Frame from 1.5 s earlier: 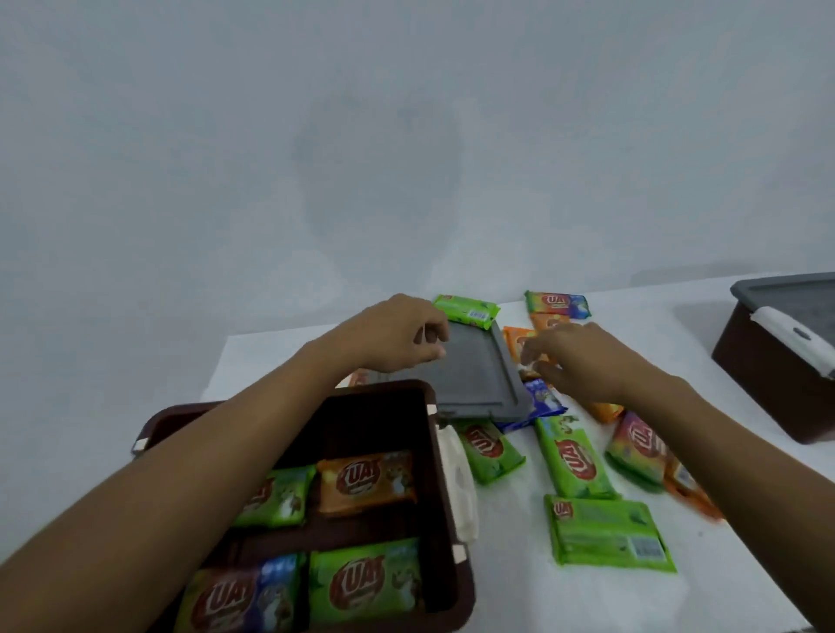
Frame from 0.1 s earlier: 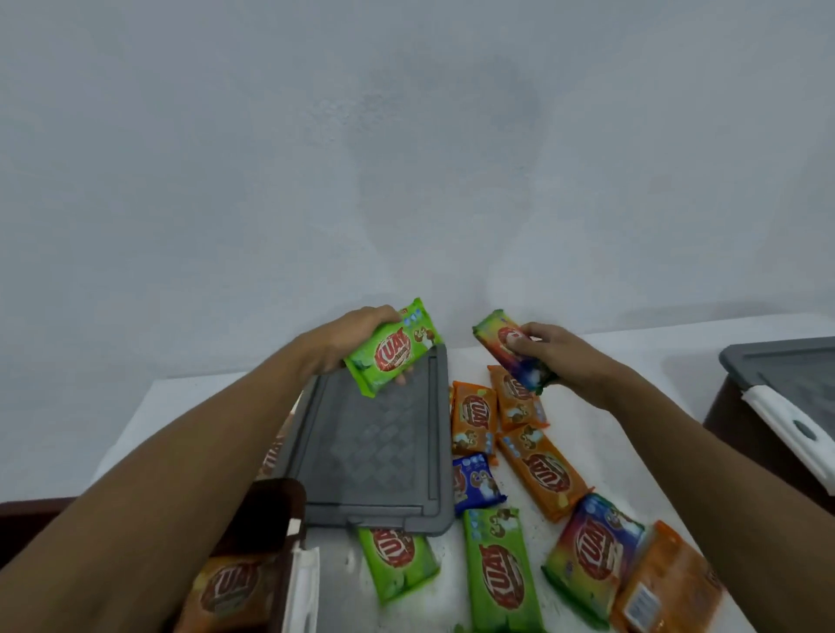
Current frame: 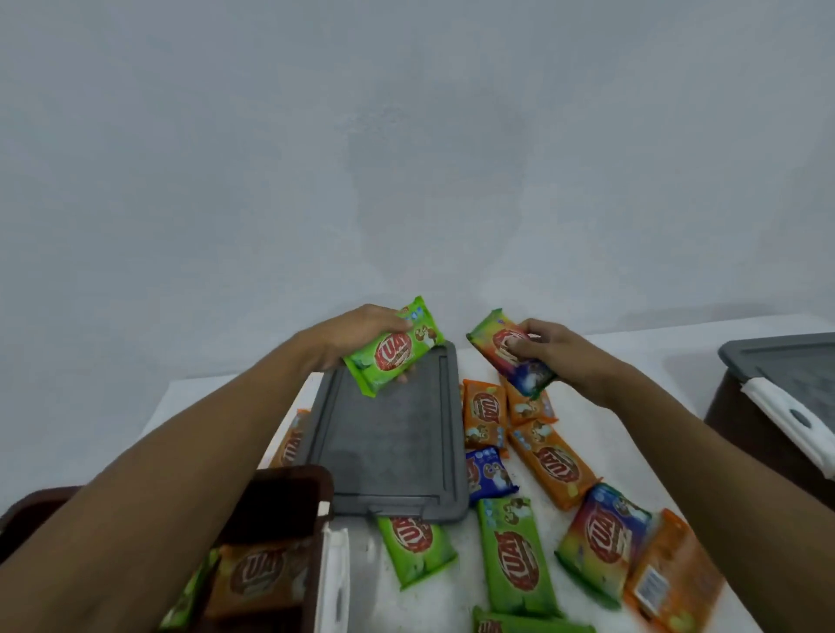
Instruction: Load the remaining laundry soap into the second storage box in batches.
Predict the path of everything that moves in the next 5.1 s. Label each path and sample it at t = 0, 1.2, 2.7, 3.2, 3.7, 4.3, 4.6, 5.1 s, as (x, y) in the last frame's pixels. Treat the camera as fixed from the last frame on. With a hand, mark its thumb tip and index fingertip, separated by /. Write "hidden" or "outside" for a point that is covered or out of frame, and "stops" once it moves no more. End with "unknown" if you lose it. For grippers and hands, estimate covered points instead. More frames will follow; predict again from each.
green soap packet: (394, 347) (153, 584) (183, 563) (186, 562) (180, 566) (129, 554) stops
rainbow soap packet: (511, 352) (204, 619) (239, 584) (240, 582) (213, 605) (241, 604) stops
green soap packet: (528, 624) (528, 624) (528, 624) (528, 624) (528, 624) (528, 624) (528, 624) outside
left hand: (412, 327)/(417, 345) (125, 627)/(147, 571) (102, 629)/(148, 547) (132, 618)/(137, 569) (145, 622)/(124, 584) (378, 586)/(367, 549) outside/(527, 618) outside
right hand: (504, 340)/(504, 345) (209, 622)/(223, 568) (237, 618)/(252, 546) (231, 614)/(250, 547) (207, 600)/(215, 594) (574, 630)/(540, 606) outside/(628, 584) outside/(677, 608)

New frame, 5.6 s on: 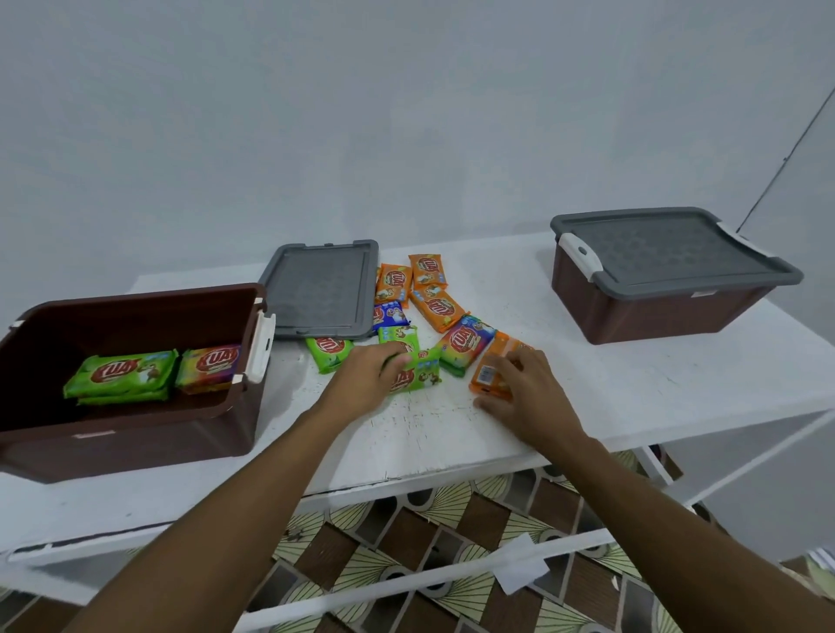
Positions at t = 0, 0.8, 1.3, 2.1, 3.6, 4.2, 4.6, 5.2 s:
green soap packet: (410, 375) (388, 370) (365, 336) (79, 396) (83, 422) stops
orange soap packet: (497, 367) (489, 362) (468, 340) (178, 331) (199, 410) stops
green soap packet: (399, 341) (399, 341) (399, 341) (399, 341) (399, 341) (400, 350) (404, 359) (411, 357)
rainbow soap packet: (462, 343) (462, 343) (462, 343) (462, 343) (462, 343) (473, 345) (472, 356) (468, 364)
left hand: (407, 352)/(402, 372) (393, 340)/(375, 366) (382, 302)/(359, 325) (123, 378)/(125, 377) (203, 341)/(220, 321) (424, 373)/(408, 341) (408, 388)/(398, 351) (418, 382)/(397, 336)
right hand: (478, 397)/(490, 360) (485, 347)/(488, 326) (460, 331)/(458, 326) (157, 321)/(157, 311) (310, 337)/(304, 306) (456, 374)/(483, 328) (474, 352)/(492, 328) (459, 382)/(479, 348)

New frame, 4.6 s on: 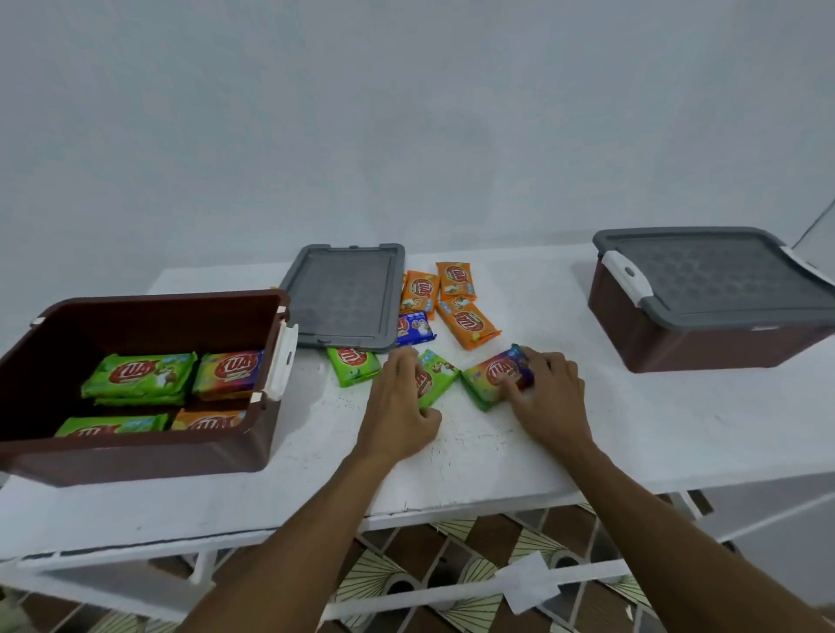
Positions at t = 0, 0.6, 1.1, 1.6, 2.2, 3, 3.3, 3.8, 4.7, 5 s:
green soap packet: (429, 377) (437, 375) (344, 314) (140, 352) (153, 372) (146, 369) (129, 368) stops
rainbow soap packet: (500, 376) (495, 384) (409, 323) (210, 326) (220, 368) (221, 364) (239, 364) stops
blue soap packet: (414, 329) (414, 329) (414, 329) (414, 329) (414, 329) (414, 329) (414, 329) (414, 329) (418, 344) (437, 371)
orange soap packet: (467, 321) (467, 321) (467, 321) (467, 321) (467, 321) (467, 321) (467, 321) (463, 319) (490, 355) (499, 354)
left hand: (432, 409)/(424, 370) (442, 403)/(423, 352) (347, 346)/(344, 281) (123, 380)/(153, 327) (139, 382)/(163, 346) (150, 374)/(163, 347) (154, 334)/(128, 350) (334, 313)/(333, 302) (442, 381)/(441, 343) (445, 389)/(444, 337)
right hand: (504, 375)/(524, 349) (487, 406)/(508, 369) (393, 355)/(412, 306) (201, 352)/(213, 298) (216, 386)/(223, 340) (213, 365)/(227, 343) (220, 297)/(245, 316) (453, 361)/(468, 326) (491, 375)/(511, 330) (502, 373)/(522, 328)

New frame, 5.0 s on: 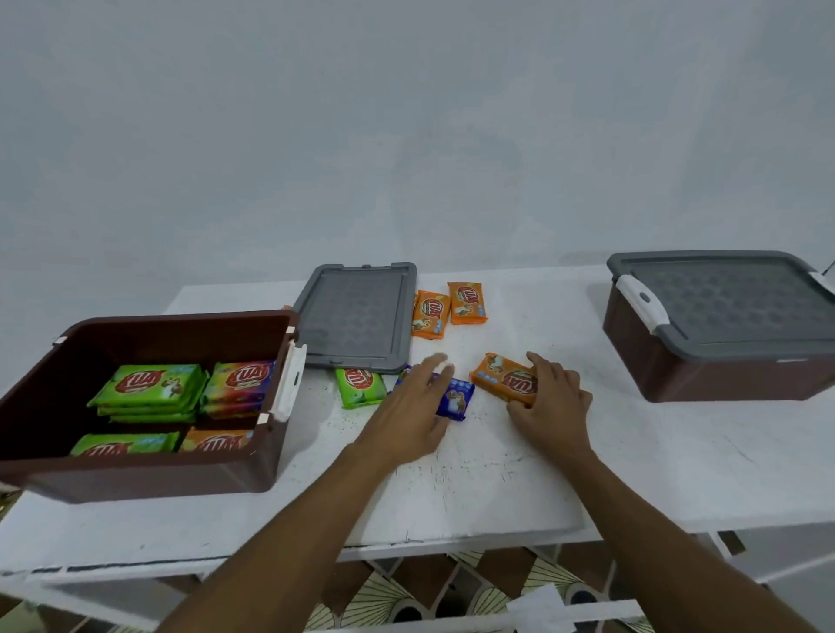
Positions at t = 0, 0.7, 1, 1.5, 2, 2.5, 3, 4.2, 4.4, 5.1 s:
blue soap packet: (444, 395) (448, 410) (436, 382) (363, 329) (144, 383) (127, 441) (129, 444) (119, 449) stops
orange soap packet: (509, 378) (514, 379) (512, 396) (468, 402) (264, 334) (195, 438) (194, 440) (209, 441) stops
orange soap packet: (431, 315) (431, 315) (431, 315) (431, 315) (431, 315) (431, 315) (431, 315) (431, 311) (432, 312) (466, 383)
orange soap packet: (467, 301) (467, 301) (467, 301) (467, 301) (467, 301) (467, 301) (467, 301) (470, 303) (495, 323) (526, 357)
left hand: (451, 414)/(451, 361) (460, 434)/(445, 387) (451, 407)/(441, 350) (372, 359)/(371, 302) (151, 413)/(170, 363) (135, 439)/(160, 418) (129, 445)/(148, 430) (432, 347)/(432, 317) (453, 354)/(444, 324) (462, 393)/(488, 351)
right hand: (511, 398)/(532, 353) (497, 400)/(531, 358) (501, 391)/(527, 357) (476, 423)/(454, 377) (224, 348)/(256, 311) (199, 428)/(207, 420) (198, 425)/(204, 418) (475, 337)/(473, 302) (497, 349)/(501, 329) (520, 379)/(541, 341)

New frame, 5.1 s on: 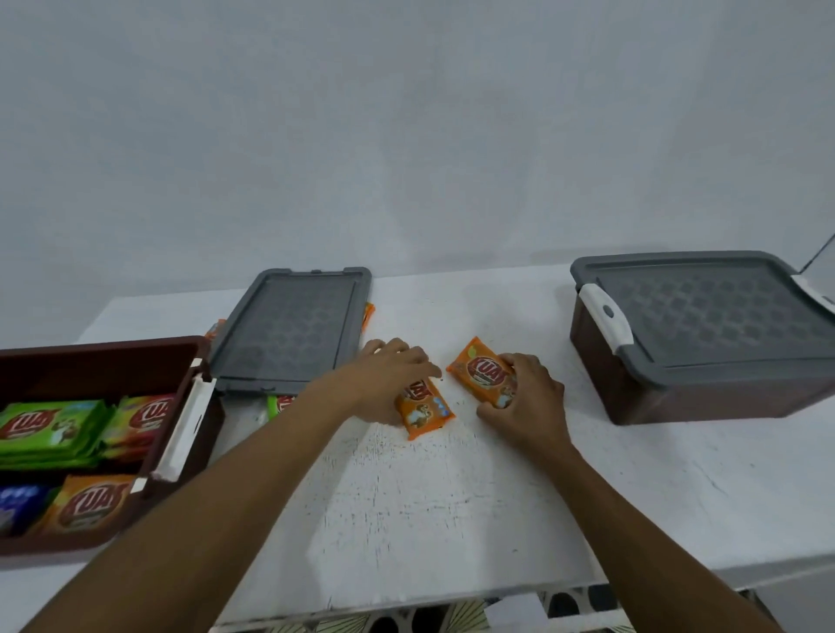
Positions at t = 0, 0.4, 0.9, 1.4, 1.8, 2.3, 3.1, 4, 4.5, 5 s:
orange soap packet: (420, 403) (418, 388) (236, 352) (78, 414) (92, 412) (77, 414) hidden hidden hidden hidden
orange soap packet: (485, 372) (485, 372) (351, 364) (139, 386) (147, 407) (138, 412) (150, 409) stops
gray plastic box lid: (292, 329) (292, 329) (292, 329) (292, 329) (292, 329) (292, 329) (396, 348) (454, 348) stops
rainbow soap packet: hidden hidden hidden hidden hidden hidden (232, 306) (277, 308) (286, 312) (274, 284)
green soap packet: (280, 405) (280, 405) (280, 405) (280, 405) (280, 405) (280, 405) (280, 405) (280, 405) (280, 405) (309, 395)
left hand: (408, 421)/(439, 370) (429, 423)/(427, 376) (215, 401)/(211, 333) (5, 458)/(44, 400) (18, 443)/(47, 392) (29, 431)/(42, 395) (219, 280)/(220, 289) (261, 340)/(276, 312) (268, 321)/(286, 293) (254, 286)/(264, 273)
right hand: (474, 401)/(499, 357) (474, 396)/(489, 361) (314, 362)/(324, 347) (80, 427)/(100, 376) (97, 428)/(87, 397) (72, 386)/(101, 387) (374, 340)/(403, 340) (316, 350)/(322, 331) (277, 369)/(295, 352) (278, 410)/(314, 348)

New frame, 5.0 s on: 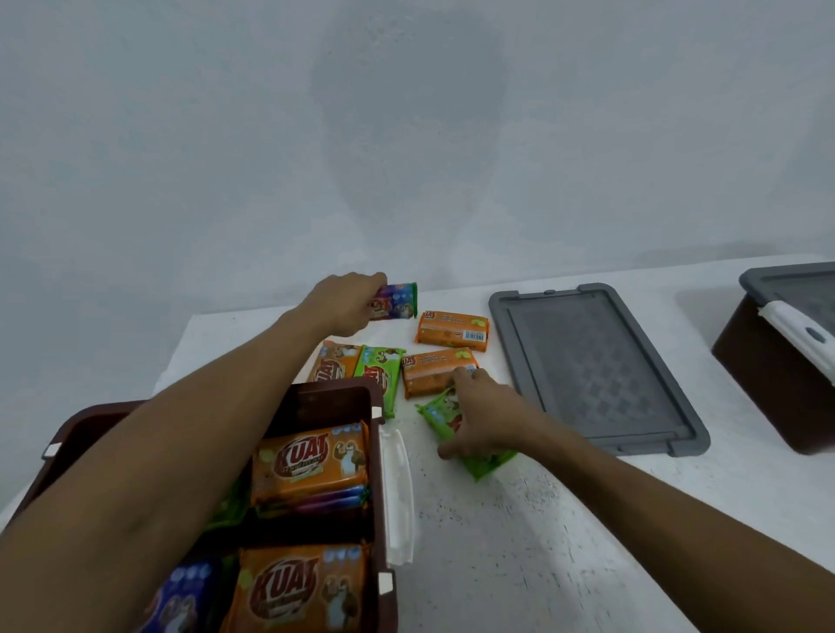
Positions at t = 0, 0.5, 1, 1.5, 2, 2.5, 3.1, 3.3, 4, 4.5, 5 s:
rainbow soap packet: (389, 301) (347, 292) (321, 292) (295, 284) (177, 398) (157, 494) (167, 485) (169, 493) (112, 570) (128, 602) (107, 616)
orange soap packet: (453, 330) (453, 330) (433, 327) (438, 288) (327, 408) (281, 455) (281, 463) (284, 463) (248, 529) (281, 583) (289, 586)
left hand: (369, 305)/(376, 290) (338, 303)/(339, 273) (324, 301)/(316, 275) (299, 289)/(294, 258) (198, 393)/(209, 372) (171, 526)/(191, 447) (178, 514)/(199, 437) (180, 519)/(207, 445) (139, 597)/(180, 501) (149, 587)/(181, 557) (184, 499)/(215, 477)
right hand: (431, 449)/(447, 374) (422, 405)/(423, 370) (429, 343)/(432, 308) (442, 290)/(435, 244) (322, 399)/(327, 368) (292, 438)/(280, 430) (290, 497)/(267, 445) (293, 497)/(272, 435) (237, 590)/(228, 490) (271, 576)/(263, 550) (297, 503)/(286, 506)

